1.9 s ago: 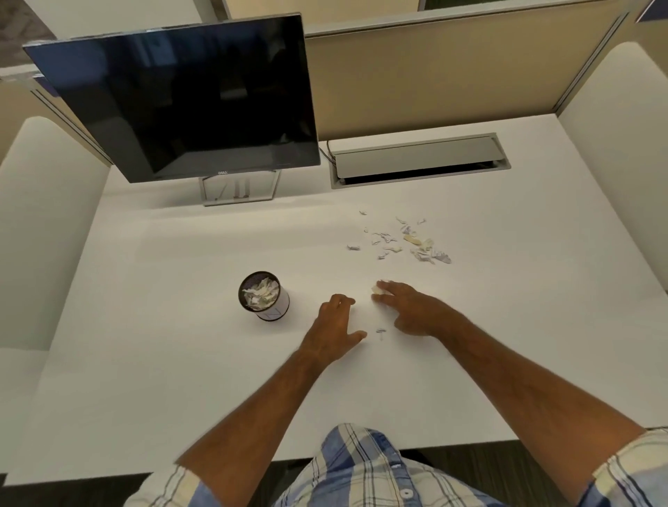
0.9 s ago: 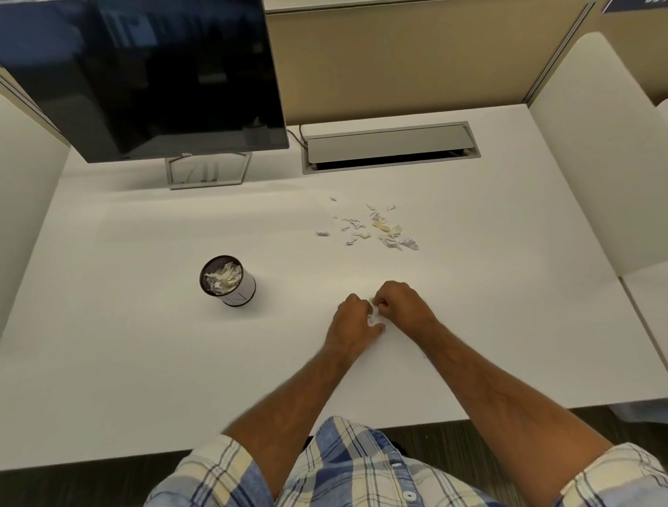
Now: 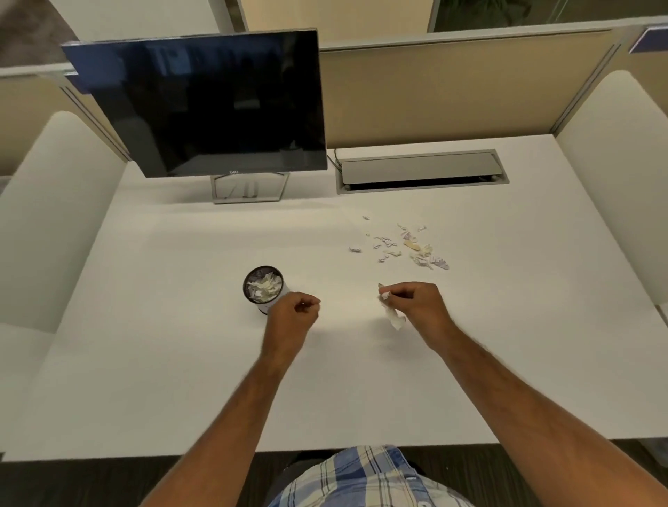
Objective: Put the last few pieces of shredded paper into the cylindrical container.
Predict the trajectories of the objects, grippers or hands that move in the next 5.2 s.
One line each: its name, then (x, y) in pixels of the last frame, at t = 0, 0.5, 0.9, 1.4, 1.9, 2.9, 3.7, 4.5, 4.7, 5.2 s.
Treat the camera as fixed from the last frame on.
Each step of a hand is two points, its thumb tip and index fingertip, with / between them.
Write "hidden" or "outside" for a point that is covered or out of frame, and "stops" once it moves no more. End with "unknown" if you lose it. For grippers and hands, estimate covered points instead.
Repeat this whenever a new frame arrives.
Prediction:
white torn paper strip: (392, 312) (303, 287) (264, 285) (263, 282) (263, 279) (261, 280) hidden hidden hidden hidden
small white paper shred: (316, 306) (259, 281) (247, 283) hidden hidden hidden hidden hidden hidden hidden
bunch of white and yellow paper shreds: (419, 252) (419, 252) (419, 252) (419, 252) (419, 252) (419, 252) (419, 252) (408, 249) (406, 256) (400, 270)
bunch of white paper shreds: (383, 247) (383, 247) (383, 247) (383, 247) (383, 247) (383, 247) (383, 247) (388, 247) (387, 249) (373, 265)
left hand: (314, 309)/(317, 305) (251, 284)/(256, 279) (241, 284)/(243, 279) (266, 303)/(267, 293) (283, 301)/(276, 282) (242, 278)/(245, 276) (338, 253)/(332, 237) (392, 259)/(383, 230) (390, 255)/(390, 241) (371, 270)/(373, 267)
right hand: (384, 299)/(382, 293) (295, 275)/(292, 271) (267, 279)/(263, 274) (266, 285)/(266, 286) (280, 272)/(270, 276) (270, 270)/(266, 269) (384, 258)/(384, 252) (409, 257)/(410, 242) (408, 256)/(406, 250) (411, 270)/(406, 268)

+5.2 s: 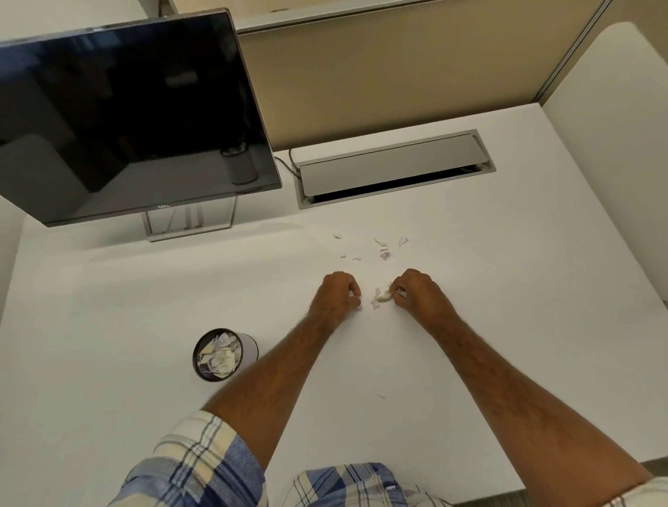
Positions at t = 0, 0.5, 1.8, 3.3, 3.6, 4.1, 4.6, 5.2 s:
bunch of white and yellow paper shreds: (385, 296) (376, 312) (210, 355) (218, 354) stops
bunch of white paper shreds: (354, 296) (300, 328) (201, 369) hidden hidden hidden hidden hidden
few small paper shreds: hidden hidden (379, 303) (379, 303) (379, 303) (374, 303) (399, 277) (386, 251)
left hand: (352, 305)/(354, 301) (303, 329)/(303, 329) (210, 377)/(212, 373) (317, 381)/(319, 371) (374, 402)/(373, 375) (365, 373)/(371, 374) (345, 323)/(339, 313) (354, 274)/(338, 247)
right hand: (398, 298)/(392, 295) (378, 319)/(375, 318) (204, 368)/(205, 357) (404, 319)/(390, 312) (406, 318)/(402, 293) (385, 311)/(375, 311) (409, 282)/(401, 283) (394, 255)/(383, 237)

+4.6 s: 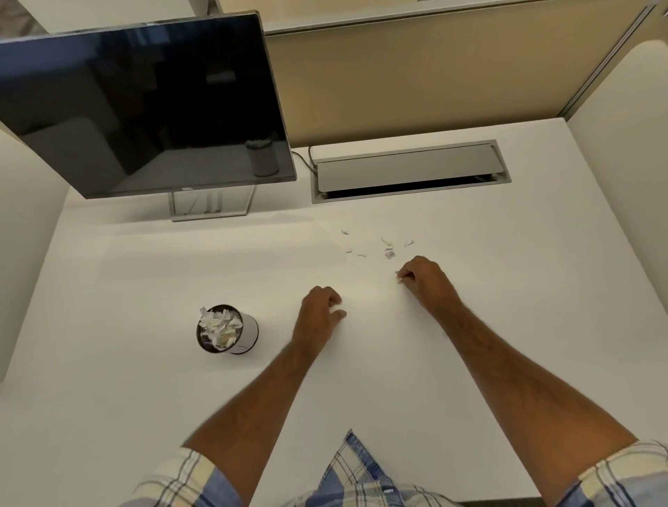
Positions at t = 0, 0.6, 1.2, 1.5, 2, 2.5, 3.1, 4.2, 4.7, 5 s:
few small paper shreds: (401, 276) (391, 250) (376, 279) (379, 302) (352, 319) (226, 326) (214, 327) hidden hidden hidden
crumpled paper scrap: (389, 253) (385, 254) (368, 279) (370, 287) (370, 287) (370, 287) (370, 287) (370, 287) (370, 287) (376, 288)
left hand: (343, 315)/(338, 305) (357, 269)/(345, 242) (354, 278)/(360, 281) (340, 305)/(348, 307) (302, 324)/(308, 326) (211, 335)/(210, 332) (195, 340)/(195, 338) (302, 259)/(300, 248) (350, 251)/(340, 225) (349, 248)/(348, 239)
right hand: (410, 282)/(402, 283) (398, 255)/(390, 237) (383, 284)/(379, 286) (381, 304)/(380, 303) (356, 323)/(349, 321) (239, 324)/(230, 325) (225, 318)/(217, 316) (365, 285)/(361, 278) (353, 296)/(360, 282) (367, 295)/(364, 287)

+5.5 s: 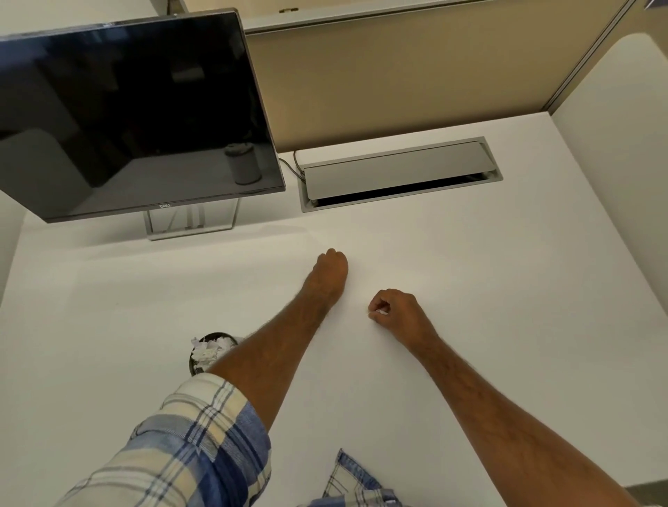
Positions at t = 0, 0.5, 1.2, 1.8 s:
crumpled paper scrap: (382, 308) (390, 316) (261, 357) hidden
tiny paper scrap: (332, 271) (320, 301) (204, 375) (199, 371)
left hand: (333, 272)/(338, 266) (306, 301)/(313, 307) (193, 383)/(201, 386) (194, 384)/(194, 383)
right hand: (374, 317)/(373, 313) (373, 322)/(378, 317) (252, 360)/(261, 354) (228, 345)/(208, 337)

